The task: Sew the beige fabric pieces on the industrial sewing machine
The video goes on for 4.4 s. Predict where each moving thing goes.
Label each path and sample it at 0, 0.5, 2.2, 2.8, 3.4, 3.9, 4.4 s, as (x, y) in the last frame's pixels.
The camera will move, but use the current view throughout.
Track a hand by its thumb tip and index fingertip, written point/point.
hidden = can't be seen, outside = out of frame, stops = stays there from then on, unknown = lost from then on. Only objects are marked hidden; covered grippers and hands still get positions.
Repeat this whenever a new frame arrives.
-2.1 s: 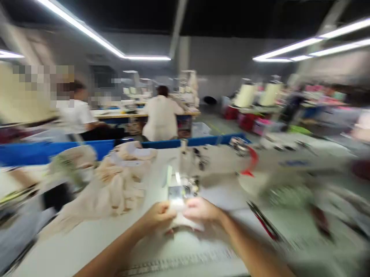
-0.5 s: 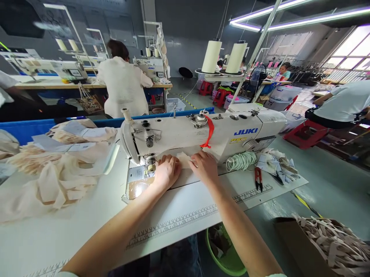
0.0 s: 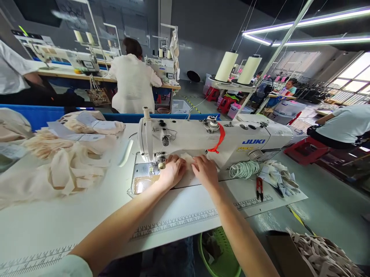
small beige fabric piece: (187, 162) (188, 162) (135, 183) (139, 184) stops
left hand: (182, 166)/(184, 163) (184, 166)/(186, 165) (124, 183)/(124, 186) (91, 192)/(100, 182) unknown
right hand: (194, 163)/(193, 162) (194, 164)/(193, 161) (152, 195)/(149, 190) (149, 193)/(144, 189) stops

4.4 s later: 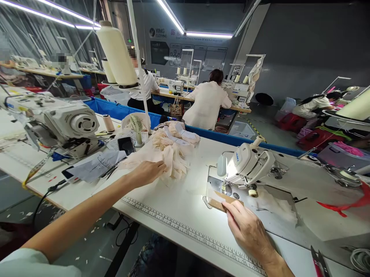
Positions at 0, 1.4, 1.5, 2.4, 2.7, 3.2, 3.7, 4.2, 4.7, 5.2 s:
sheer beige fabric panel: hidden hidden hidden hidden (158, 165) (180, 190) (196, 204) (192, 206) (191, 208) (192, 219)
left hand: (163, 171)/(162, 173) (172, 144)/(179, 137) (172, 145)/(177, 143) (170, 173)/(169, 172) (169, 171)/(167, 173) (188, 180)/(182, 181) (221, 195)/(216, 196) (219, 194)/(215, 196) (218, 194)/(215, 196) (221, 205)/(227, 207)

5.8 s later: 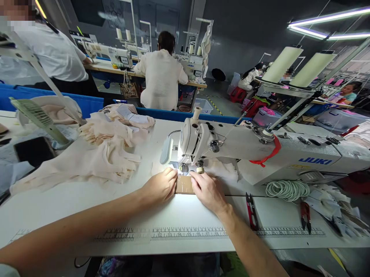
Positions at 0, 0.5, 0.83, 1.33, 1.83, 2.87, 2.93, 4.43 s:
sheer beige fabric panel: (145, 214) (145, 213) (146, 211) (147, 209) (138, 208) (119, 207) (115, 205) (95, 212)
small beige fabric piece: (177, 174) (177, 174) hidden hidden hidden (171, 194) (170, 192) (169, 189)
right hand: (194, 178)/(190, 176) (195, 177)/(191, 178) (194, 167)/(197, 173) (194, 166)/(200, 178) (191, 174)/(194, 184) (180, 188)/(188, 196) (181, 187)/(187, 194) (183, 182)/(180, 184)

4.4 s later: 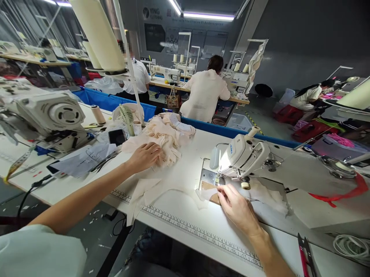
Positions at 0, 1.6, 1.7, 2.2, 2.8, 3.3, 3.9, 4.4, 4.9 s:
sheer beige fabric panel: (151, 150) (165, 135) (161, 130) (154, 183) (148, 228) (185, 198) (192, 200) (191, 200) (192, 210)
small beige fabric piece: (207, 194) (208, 192) (207, 192) (208, 194) (207, 194) (206, 193) (214, 190) (214, 189) hidden
left hand: (156, 155)/(161, 153) (179, 121)/(177, 123) (178, 111)/(175, 113) (174, 185)/(169, 190) (183, 206)/(174, 211) (204, 183)/(199, 185) (211, 187)/(208, 188) (211, 187)/(207, 188) (211, 191)/(215, 193)
right hand: (222, 192)/(218, 193) (226, 192)/(218, 191) (226, 192)/(218, 191) (231, 202)/(218, 196) (226, 205)/(213, 195) (217, 205)/(209, 195) (228, 204)/(216, 196) (228, 201)/(218, 191) (222, 201)/(216, 197)

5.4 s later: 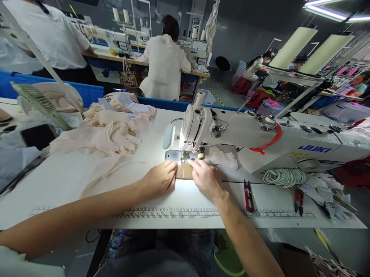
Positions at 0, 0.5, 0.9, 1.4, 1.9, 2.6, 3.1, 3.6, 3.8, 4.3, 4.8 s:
sheer beige fabric panel: (107, 171) (107, 171) (107, 171) (107, 171) (107, 171) (122, 215) (135, 241) hidden hidden hidden hidden
sheer beige fabric panel: (154, 196) (157, 189) (155, 189) (156, 187) (155, 185) (135, 218) (149, 240) hidden hidden hidden hidden
small beige fabric piece: hidden hidden hidden hidden hidden (155, 214) (163, 234) hidden hidden hidden hidden
small beige fabric piece: hidden hidden hidden hidden hidden hidden hidden hidden (213, 166) (220, 159) (225, 160)
left hand: (176, 176)/(177, 173) (177, 169)/(178, 168) (178, 169)/(178, 168) (178, 168)/(179, 168) (176, 162)/(179, 161) (122, 205)/(116, 210) (104, 234)/(96, 243) unknown
right hand: (195, 168)/(187, 162) (198, 165)/(191, 162) (195, 157)/(193, 162) (194, 155)/(197, 167) (194, 156)/(194, 166) (148, 232)/(142, 224) (170, 227)/(170, 229) (219, 188)/(214, 187) (229, 161)/(224, 160) (224, 161)/(222, 161) (229, 160)/(226, 160)

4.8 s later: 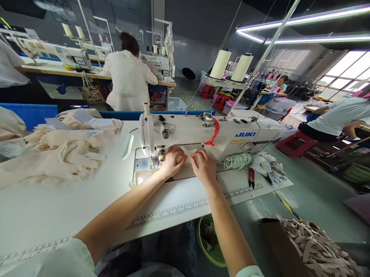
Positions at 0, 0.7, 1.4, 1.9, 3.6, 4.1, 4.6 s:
sheer beige fabric panel: hidden hidden (44, 171) (89, 199) (107, 193) (109, 185) (112, 181)
small beige fabric piece: (187, 157) (135, 182) (135, 182) (135, 181) (144, 180) (145, 172) (146, 169)
left hand: (185, 155)/(183, 158) (121, 181)/(121, 185) (65, 169)/(63, 170) (122, 180)/(116, 183) (140, 187)/(146, 185) (144, 180)/(150, 176) (146, 176)/(152, 171)
right hand: (192, 157)/(191, 158) (221, 174)/(218, 170) (172, 169)/(167, 167) (145, 192)/(143, 185) (147, 185)/(148, 184) (156, 174)/(153, 171) (159, 173)/(156, 171)

